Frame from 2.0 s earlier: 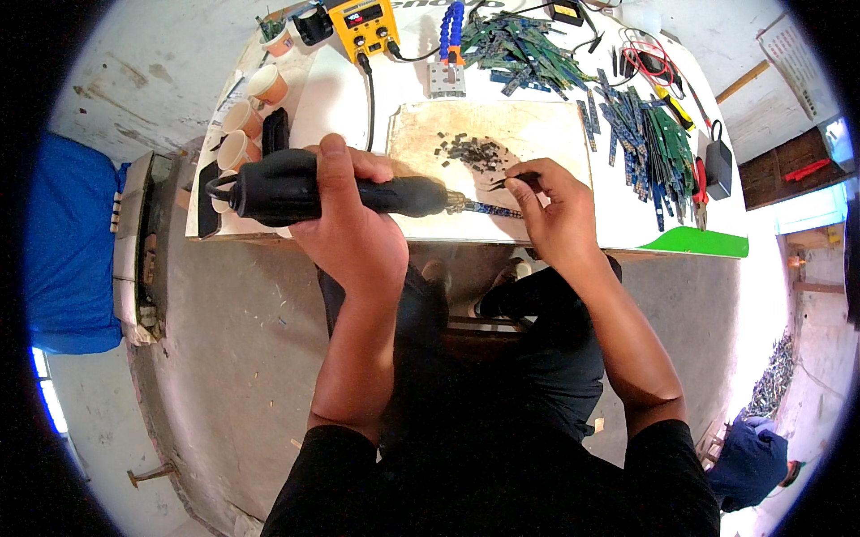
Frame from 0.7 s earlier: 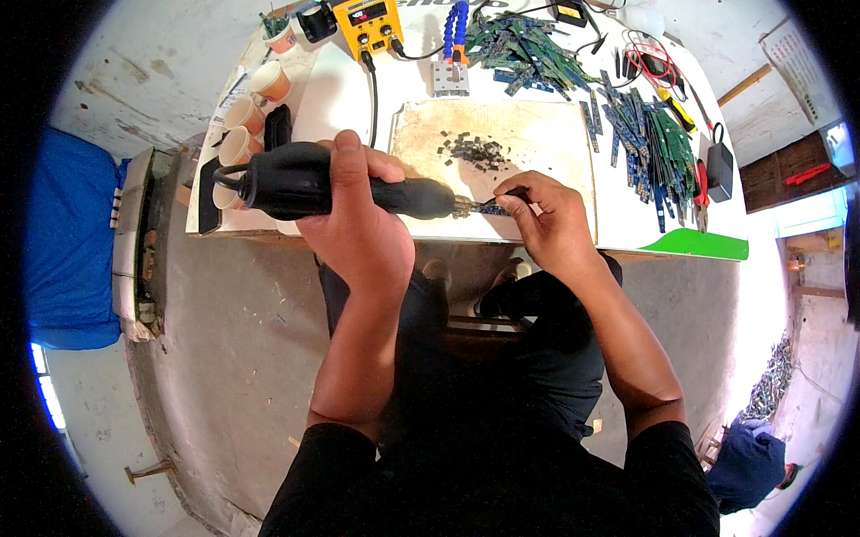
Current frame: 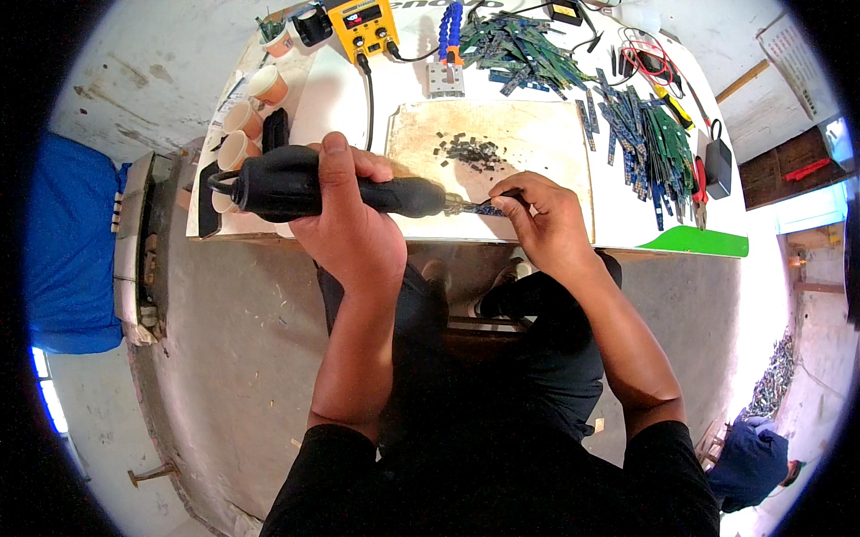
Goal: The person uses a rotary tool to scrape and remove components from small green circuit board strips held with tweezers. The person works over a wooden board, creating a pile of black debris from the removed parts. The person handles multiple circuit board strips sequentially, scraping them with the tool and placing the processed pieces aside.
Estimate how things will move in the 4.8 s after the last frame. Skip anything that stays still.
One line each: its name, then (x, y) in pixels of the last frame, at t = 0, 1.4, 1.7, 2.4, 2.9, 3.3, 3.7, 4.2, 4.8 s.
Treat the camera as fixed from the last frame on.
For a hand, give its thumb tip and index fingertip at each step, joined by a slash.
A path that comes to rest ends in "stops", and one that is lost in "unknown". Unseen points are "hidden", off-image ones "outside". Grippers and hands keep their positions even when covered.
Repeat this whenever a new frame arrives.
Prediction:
black handheld hot-air tool: (336, 191) (336, 192) (333, 192) (366, 193) stops
black curved tweezers: (504, 197) (504, 195) (508, 184) (541, 203) (541, 210) (537, 205) stops
left hand: (338, 140)/(348, 163) (340, 141)/(346, 163) (335, 140)/(341, 161) (369, 146)/(365, 156) stops
right hand: (503, 203)/(502, 196) (504, 198)/(502, 194) (510, 185)/(510, 181) (542, 205)/(542, 200) (540, 213)/(539, 209) (536, 209)/(534, 205) stops

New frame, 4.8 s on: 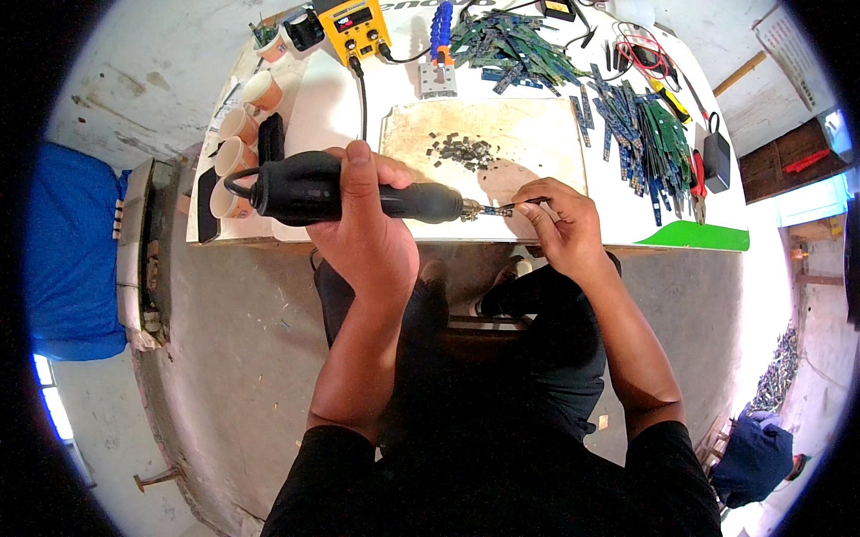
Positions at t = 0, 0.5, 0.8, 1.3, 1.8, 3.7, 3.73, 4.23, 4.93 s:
black handheld hot-air tool: (356, 195) (355, 194) (355, 194) (354, 195) (352, 195) (384, 196) stops
black curved tweezers: (524, 203) (523, 203) (523, 202) (523, 202) (522, 202) (547, 212) stops
left hand: (360, 150)/(358, 163) (357, 149)/(355, 161) (357, 150)/(358, 161) (356, 149)/(356, 158) (355, 150)/(354, 162) (384, 153)/(386, 163) stops
right hand: (524, 207)/(523, 201) (524, 207)/(522, 201) (524, 207)/(521, 201) (523, 207)/(521, 201) (522, 208)/(521, 202) (549, 213)/(546, 209) stops

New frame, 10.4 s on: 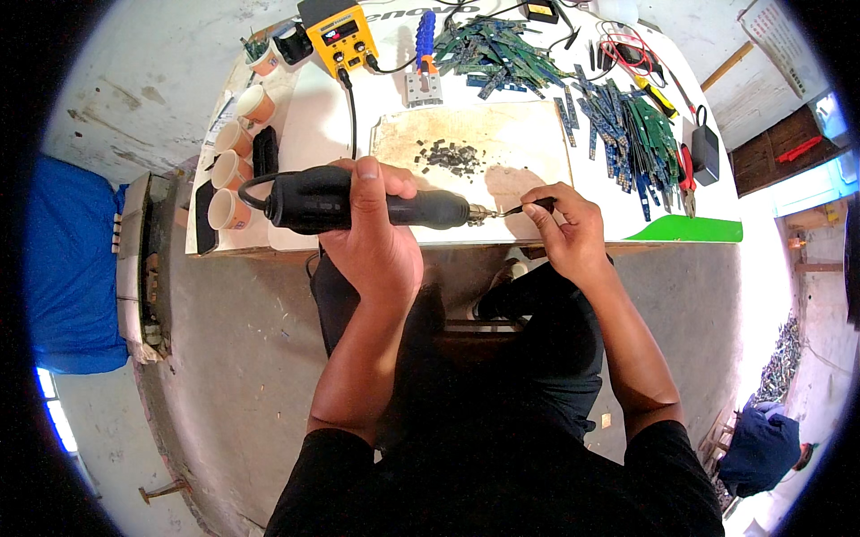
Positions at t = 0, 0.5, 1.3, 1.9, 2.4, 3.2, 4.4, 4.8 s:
black handheld hot-air tool: (367, 204) (328, 199) (303, 201) (303, 202) (300, 203) (317, 205) (299, 210) (295, 210)
black curved tweezers: (529, 205) (520, 169) (497, 205) (479, 196) (530, 191) (663, 110) (519, 177) (517, 213)
narrow blue circuit board strip: (473, 212) (473, 212) (443, 209) (438, 212) (476, 202) hidden hidden hidden
narrow blue circuit board strip: hidden hidden hidden hidden hidden hidden (501, 201) (471, 217)
left hand: (365, 165)/(366, 170) (312, 159)/(328, 175) (288, 160)/(300, 176) (287, 162)/(296, 173) (285, 163)/(293, 174) (301, 167)/(311, 177) (283, 171)/(293, 183) (283, 170)/(284, 179)
right hand: (533, 208)/(532, 201) (521, 172)/(521, 165) (493, 210)/(494, 203) (486, 205)/(478, 197) (534, 197)/(525, 186) (652, 117)/(650, 113) (521, 205)/(529, 192) (510, 220)/(513, 212)

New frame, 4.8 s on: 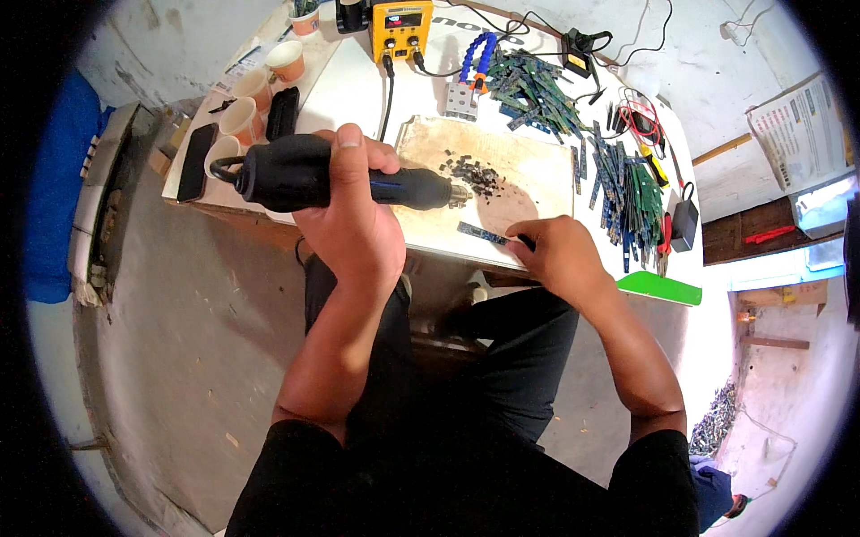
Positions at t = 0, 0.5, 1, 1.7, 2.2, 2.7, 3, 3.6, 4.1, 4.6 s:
black handheld hot-air tool: (347, 180) (353, 181) (396, 192) (447, 128) (411, 145) (411, 143) (411, 141) (418, 144) (413, 143) (411, 141)
black curved tweezers: (523, 240) (519, 244) (601, 223) stops
left hand: (349, 133)/(343, 143) (357, 132)/(353, 144) (412, 150)/(410, 162) (493, 98)/(485, 123) (461, 116)/(451, 130) (461, 107)/(452, 115) (452, 106)/(447, 110) (460, 106)/(456, 103) (451, 109)/(446, 109) (447, 106)/(441, 101)
right hand: (515, 246)/(518, 239) (514, 246)/(515, 236) (635, 218)/(609, 214) (606, 224)/(602, 214) stops

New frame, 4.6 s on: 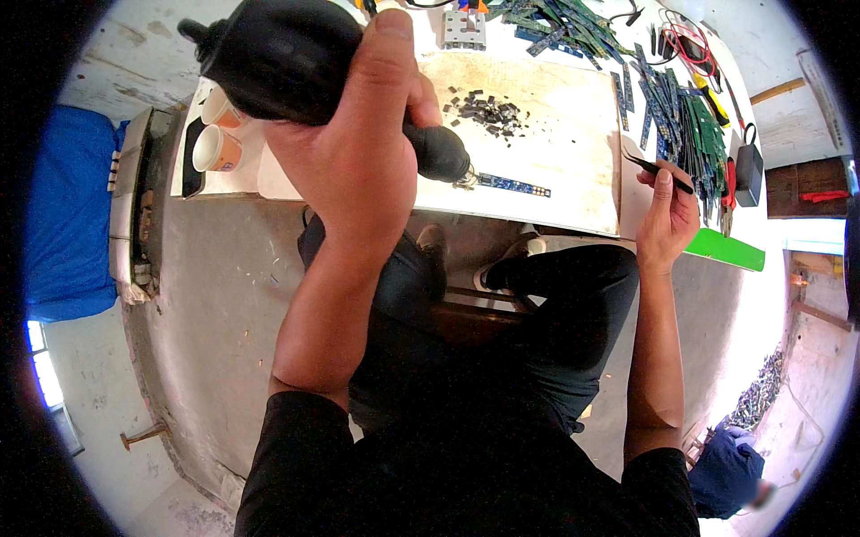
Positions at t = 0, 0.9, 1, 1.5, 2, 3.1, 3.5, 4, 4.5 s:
black handheld hot-air tool: (341, 89) (350, 86) (350, 85) (345, 85) (335, 97) (345, 91) (372, 90) stops
left hand: (379, 27)/(377, 24) (402, 24)/(393, 55) (405, 22)/(393, 55) (395, 26)/(385, 30) (386, 31)/(385, 47) (393, 27)/(389, 56) (434, 31)/(424, 66) (440, 31)/(428, 60) (435, 30)/(427, 69)

